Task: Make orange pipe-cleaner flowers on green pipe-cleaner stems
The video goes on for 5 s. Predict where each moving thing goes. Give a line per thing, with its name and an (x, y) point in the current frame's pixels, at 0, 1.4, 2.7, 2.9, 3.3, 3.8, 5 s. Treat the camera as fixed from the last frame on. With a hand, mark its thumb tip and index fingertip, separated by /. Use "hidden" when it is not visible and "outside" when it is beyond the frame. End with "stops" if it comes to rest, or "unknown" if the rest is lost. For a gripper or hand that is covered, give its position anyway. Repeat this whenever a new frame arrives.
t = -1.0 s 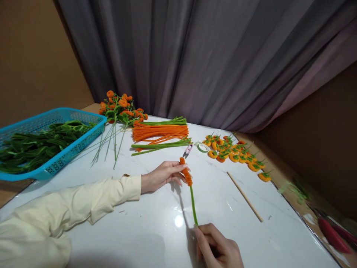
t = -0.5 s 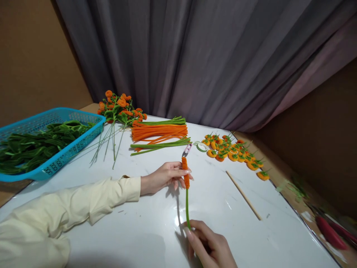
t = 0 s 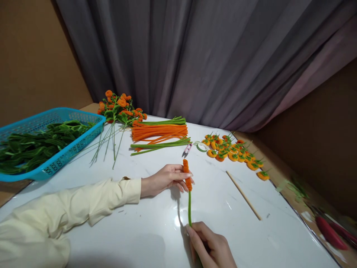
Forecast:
orange pipe-cleaner coil on green stem: (189, 187) (182, 175) stops
left hand: (192, 175)/(192, 178) (185, 157)/(185, 165) (186, 160)/(187, 168) (182, 153)/(185, 157) (183, 156)/(183, 158) (178, 154)/(181, 154) (179, 154)/(182, 155)
right hand: (188, 227)/(188, 243) (178, 179)/(178, 190) (181, 179)/(180, 189) (180, 181)/(180, 192) (179, 181)/(180, 193) (179, 180)/(180, 191) (178, 182)/(179, 194)

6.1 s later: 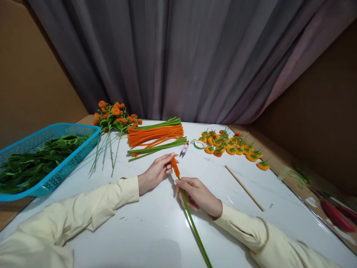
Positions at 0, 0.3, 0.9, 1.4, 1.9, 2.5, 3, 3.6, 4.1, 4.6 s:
orange pipe-cleaner coil on green stem: (178, 174) (178, 174) (178, 173) (177, 173) (178, 174) (174, 172) (175, 174) (169, 182) stops
left hand: (176, 155)/(178, 155) (178, 156)/(177, 157) (176, 153)/(176, 155) (177, 154)/(177, 157) (179, 156)/(180, 160) (175, 153)/(176, 155) (178, 155)/(178, 159) (186, 173)/(182, 182) (187, 175)/(182, 186) (187, 175)/(182, 181)
right hand: (175, 180)/(178, 192) (175, 180)/(178, 192) (175, 178)/(177, 191) (175, 178)/(177, 191) (175, 178)/(176, 190) (174, 181)/(177, 194) (174, 180)/(175, 193) (184, 165)/(186, 179) (184, 166)/(188, 182) (191, 161)/(199, 176)

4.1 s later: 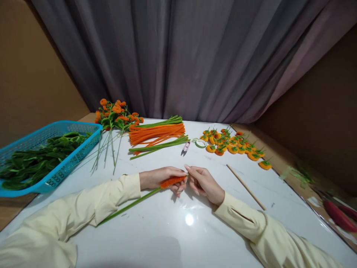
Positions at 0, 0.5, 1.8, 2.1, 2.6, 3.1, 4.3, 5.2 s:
orange pipe-cleaner coil on green stem: (171, 182) (171, 180) (170, 166) (169, 171) (185, 171) (182, 173) (176, 180) (173, 175)
left hand: (189, 174)/(184, 184) (189, 174)/(183, 180) (179, 158)/(177, 166) (184, 165)/(185, 167) (181, 182)/(194, 173) (186, 169)/(190, 178) (188, 179)/(182, 186) (189, 168)/(180, 175)
right hand: (185, 165)/(190, 180) (192, 160)/(200, 174) (207, 156)/(202, 154) (217, 154)/(211, 152) (220, 146)/(217, 148) (218, 149)/(214, 147) (178, 219)/(182, 209) (177, 208)/(173, 207)

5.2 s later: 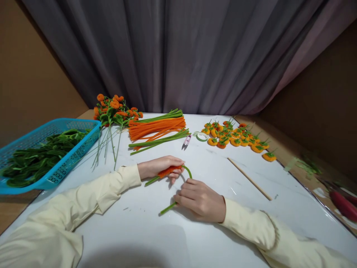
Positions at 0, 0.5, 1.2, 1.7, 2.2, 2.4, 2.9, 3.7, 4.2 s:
orange pipe-cleaner coil on green stem: (173, 170) (174, 161) (176, 159) (178, 158) (177, 158) (178, 159) (182, 156) (183, 156) (183, 151)
left hand: (189, 162)/(180, 170) (183, 157)/(175, 161) (184, 152)/(173, 158) (184, 149)/(175, 156) (182, 146)/(173, 153) (184, 144)/(176, 153) (184, 154)/(179, 162) (185, 150)/(182, 162) (179, 149)/(186, 159)
right hand: (177, 202)/(174, 201) (174, 190)/(176, 194) (177, 185)/(180, 196) (177, 179)/(180, 189) (181, 179)/(180, 185) (181, 176)/(181, 181) (194, 168)/(188, 167) (188, 166)/(183, 165) (189, 163)/(184, 163)

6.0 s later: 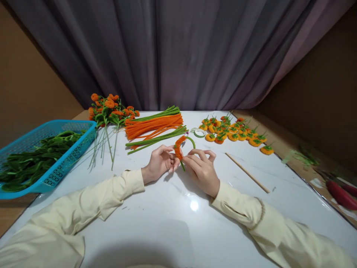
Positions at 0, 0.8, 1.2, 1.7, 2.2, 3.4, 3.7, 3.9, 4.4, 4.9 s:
orange pipe-cleaner coil on green stem: (180, 147) (181, 149) (181, 149) (160, 163) (159, 153) (169, 165) (170, 172) (165, 169) (167, 172) (166, 163)
left hand: (174, 148)/(179, 154) (179, 146)/(182, 149) (181, 146)/(182, 151) (164, 152)/(160, 164) (157, 148)/(150, 164) (165, 169)/(163, 177) (166, 179)/(164, 183) (164, 176)/(162, 180) (166, 177)/(167, 182) (164, 155)/(168, 163)
right hand: (186, 160)/(182, 161) (186, 161)/(182, 162) (183, 162)/(181, 163) (162, 154)/(163, 156) (167, 150)/(167, 158) (173, 172)/(175, 173) (179, 169)/(182, 177) (186, 162)/(191, 171) (173, 178)/(175, 180) (178, 168)/(175, 176)

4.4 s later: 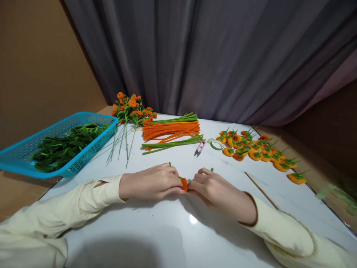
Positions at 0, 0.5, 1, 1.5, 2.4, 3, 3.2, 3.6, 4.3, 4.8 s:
orange pipe-cleaner coil on green stem: (184, 184) (184, 173) (179, 175) (180, 176) (174, 181) (179, 193) (179, 192) (180, 190) (178, 191) (178, 196)
left hand: (184, 190)/(183, 195) (184, 166)/(185, 174) (181, 157)/(176, 170) (176, 157)/(167, 168) (176, 191)/(164, 190) (178, 206)/(171, 198) (179, 202)/(171, 195) (180, 200)/(171, 195) (178, 200)/(173, 196) (179, 205)/(173, 201)
right hand: (189, 192)/(190, 193) (196, 181)/(192, 190) (189, 188)/(188, 197) (192, 188)/(189, 196) (196, 191)/(193, 199) (192, 184)/(187, 189) (202, 184)/(197, 194) (211, 192)/(206, 201) (186, 184)/(185, 196) (183, 194)/(189, 206)

